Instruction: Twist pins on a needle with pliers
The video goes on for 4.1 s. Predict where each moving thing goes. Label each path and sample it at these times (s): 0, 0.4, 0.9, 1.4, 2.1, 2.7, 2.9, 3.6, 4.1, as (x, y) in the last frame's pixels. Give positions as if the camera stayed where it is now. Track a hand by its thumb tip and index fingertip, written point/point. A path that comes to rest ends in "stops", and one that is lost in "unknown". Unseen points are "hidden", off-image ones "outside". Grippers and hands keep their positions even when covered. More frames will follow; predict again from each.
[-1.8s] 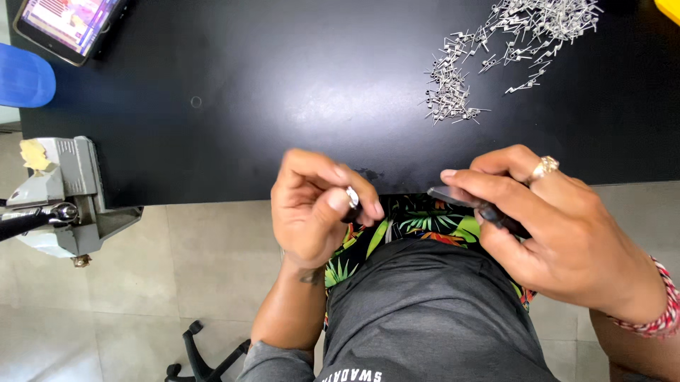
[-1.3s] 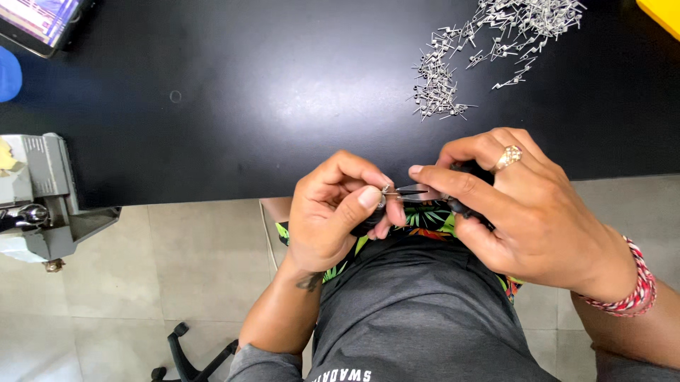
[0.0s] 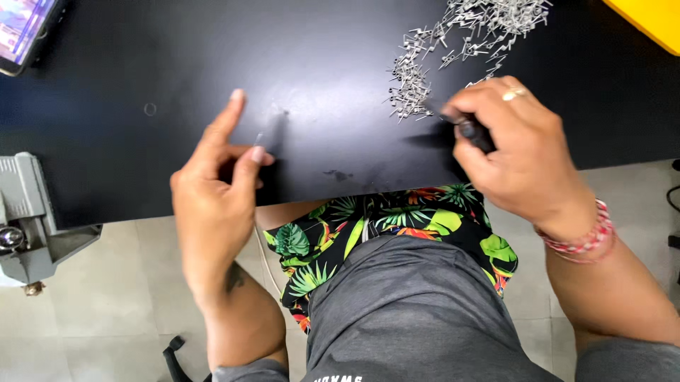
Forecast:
black-handled pliers: (465, 127) (488, 121) (449, 127) (477, 164) (470, 169) (439, 175) (438, 175) (437, 189) (444, 190)
needle tool with black handle: (251, 155) (297, 172) (377, 177) (388, 191) (370, 183) (367, 189) (363, 179) (358, 193) (365, 204)
small coiled metal pin: hidden hidden hidden (424, 173) (391, 158) (383, 155) (383, 153) (381, 169) (378, 175)
left hand: (256, 152)/(239, 96) (301, 170)/(300, 150) (390, 177)/(391, 161) (416, 184)/(418, 177) (385, 167)/(389, 160) (372, 163)/(376, 158) (376, 163)/(373, 155) (376, 187)/(370, 183) (373, 180)/(373, 167)
right hand: (467, 131)/(453, 114) (489, 121)/(472, 110) (461, 122)/(439, 119) (435, 168)/(452, 155) (443, 171)/(437, 151) (443, 166)/(417, 146) (442, 167)/(415, 150) (437, 186)/(411, 168) (445, 184)/(415, 164)

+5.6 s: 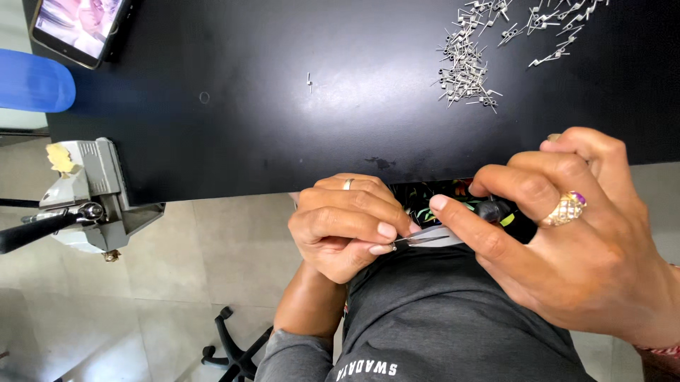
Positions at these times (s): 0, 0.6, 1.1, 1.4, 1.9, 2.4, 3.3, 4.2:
black-handled pliers: (473, 227) (461, 219) (518, 113) (501, 104) (545, 149) (535, 146) (493, 167) (497, 171)
needle tool with black handle: (385, 243) (323, 177) (288, 138) (350, 150) (445, 175) (440, 173) (409, 190) (393, 190)
small coiled metal pin: (395, 245) (354, 172) (326, 123) stops
small coiled metal pin: hidden hidden hidden hidden (479, 158) (462, 152) (434, 147) (429, 148)
left hand: (390, 238)/(389, 231) (384, 217)/(388, 218) (304, 103)/(295, 107) (366, 137)/(369, 127) (469, 165)/(472, 160) (451, 159)/(452, 152) (422, 156)/(430, 146) (421, 163)/(418, 151)
right hand: (477, 209)/(441, 202) (479, 204)/(443, 188) (528, 108)/(505, 103) (513, 96)/(487, 95) (490, 152)/(510, 139) (489, 158)/(495, 134) (489, 157)/(460, 138) (496, 168)/(463, 145)

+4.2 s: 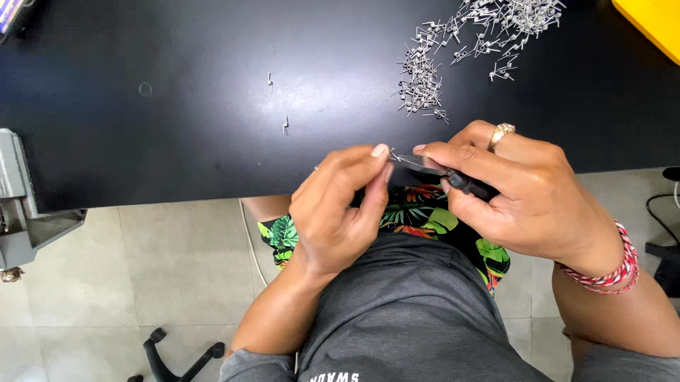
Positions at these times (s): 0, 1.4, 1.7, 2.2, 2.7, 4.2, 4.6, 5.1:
black-handled pliers: (453, 177) (453, 195) (454, 195) (463, 196) (450, 203) (505, 108) (505, 164) (467, 177)
needle tool with black handle: (359, 194) (366, 204) (377, 193) (372, 196) (373, 201) (376, 166) (408, 184) (372, 185)
small coiled metal pin: (393, 154) (392, 175) (389, 179) (383, 176) (389, 188) (231, 38) stops
small coiled metal pin: hidden hidden hidden hidden hidden hidden (447, 168) (387, 142)
left hand: (386, 168)/(384, 156) (394, 185)/(388, 180) (397, 195)/(386, 185) (386, 183)/(379, 156) (386, 192)/(385, 188) (388, 166)/(396, 145) (435, 180)/(433, 154) (377, 152)/(381, 147)
right hand: (450, 175)/(423, 152) (454, 192)/(426, 170) (455, 192)/(427, 171) (464, 191)/(433, 164) (452, 194)/(422, 171) (473, 115)/(483, 92) (453, 171)/(479, 153) (461, 168)/(436, 152)

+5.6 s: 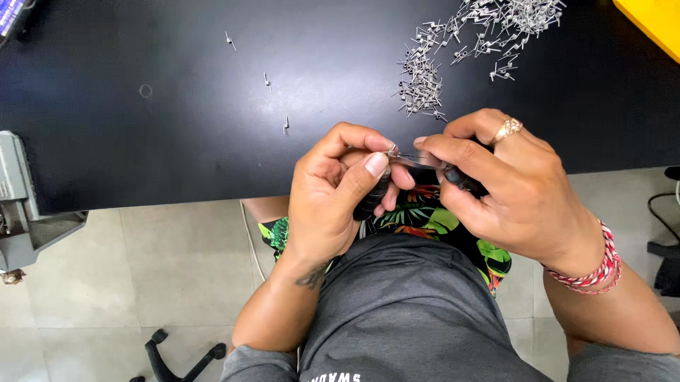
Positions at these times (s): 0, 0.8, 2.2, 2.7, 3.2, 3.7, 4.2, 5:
black-handled pliers: (448, 172) (452, 190) (444, 129) (456, 120) (492, 145) (487, 150) (474, 175) (451, 173)
needle tool with black handle: (374, 191) (364, 188) (308, 166) (383, 166) (404, 177) (401, 176) (376, 176) (378, 188)
small coiled metal pin: (394, 152) (392, 168) (251, 78) stops
small coiled metal pin: hidden hidden hidden hidden (441, 153) (435, 155) (392, 140) (399, 147)
left hand: (384, 161)/(385, 153) (393, 178)/(381, 164) (325, 151)/(323, 118) (404, 159)/(415, 131) (428, 170)/(420, 143) (420, 167)/(423, 152) (385, 149)/(388, 144) (390, 154)/(392, 151)
right hand: (447, 164)/(424, 144) (453, 188)/(426, 166) (456, 121)/(437, 122) (453, 120)/(450, 115) (448, 150)/(467, 133) (443, 155)/(455, 135) (448, 173)/(448, 153) (451, 161)/(433, 149)

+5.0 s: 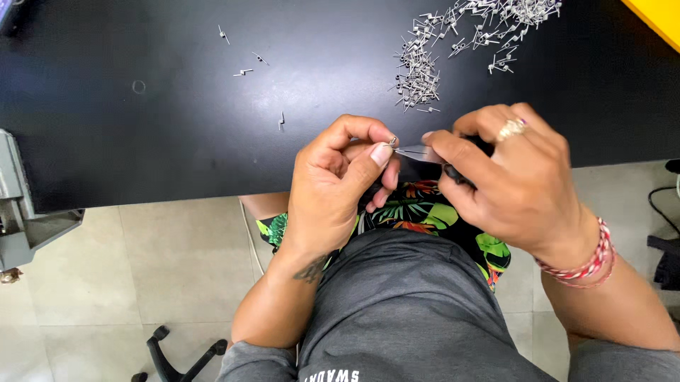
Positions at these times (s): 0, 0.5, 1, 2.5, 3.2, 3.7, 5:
black-handled pliers: (448, 168) (451, 170) (452, 175) (462, 178) (444, 195) (450, 195) (447, 205)
needle tool with black handle: (374, 184) (376, 190) (362, 172) (371, 188) (367, 201) (372, 216) (368, 209)
small coiled metal pin: (394, 141) (397, 151) (397, 145) (394, 164) (387, 181) (391, 177) (387, 192)
left hand: (386, 148)/(388, 145) (388, 156)/(392, 151) (394, 162)/(397, 139) (391, 184)/(392, 171) (377, 169)/(379, 176) (386, 195)/(375, 190) (379, 194)/(378, 190)
right hand: (448, 155)/(430, 143) (447, 158)/(427, 144) (458, 172)/(428, 151) (454, 171)/(429, 156) (446, 188)/(416, 177) (444, 189)/(423, 177) (451, 195)/(419, 180)

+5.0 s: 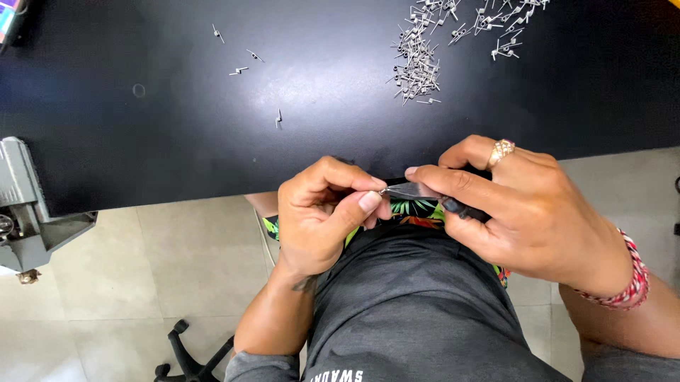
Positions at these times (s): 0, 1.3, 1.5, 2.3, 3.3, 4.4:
black-handled pliers: (446, 202) (437, 202) (443, 210) (461, 205) (453, 233) (433, 121)
needle tool with black handle: (363, 208) (361, 212) (365, 211) (370, 210) (348, 247) (342, 166)
small coiled metal pin: (384, 190) (379, 183) (383, 190) (385, 188) (363, 262) (205, 64)
left hand: (374, 193)/(374, 188) (370, 178)/(374, 183) (373, 185)/(374, 186) (379, 193)/(378, 178) (359, 256)/(345, 234) (358, 163)/(364, 140)
right hand: (450, 191)/(416, 177) (446, 200)/(409, 182) (443, 208)/(409, 188) (457, 201)/(424, 175) (453, 213)/(418, 206) (441, 108)/(420, 108)

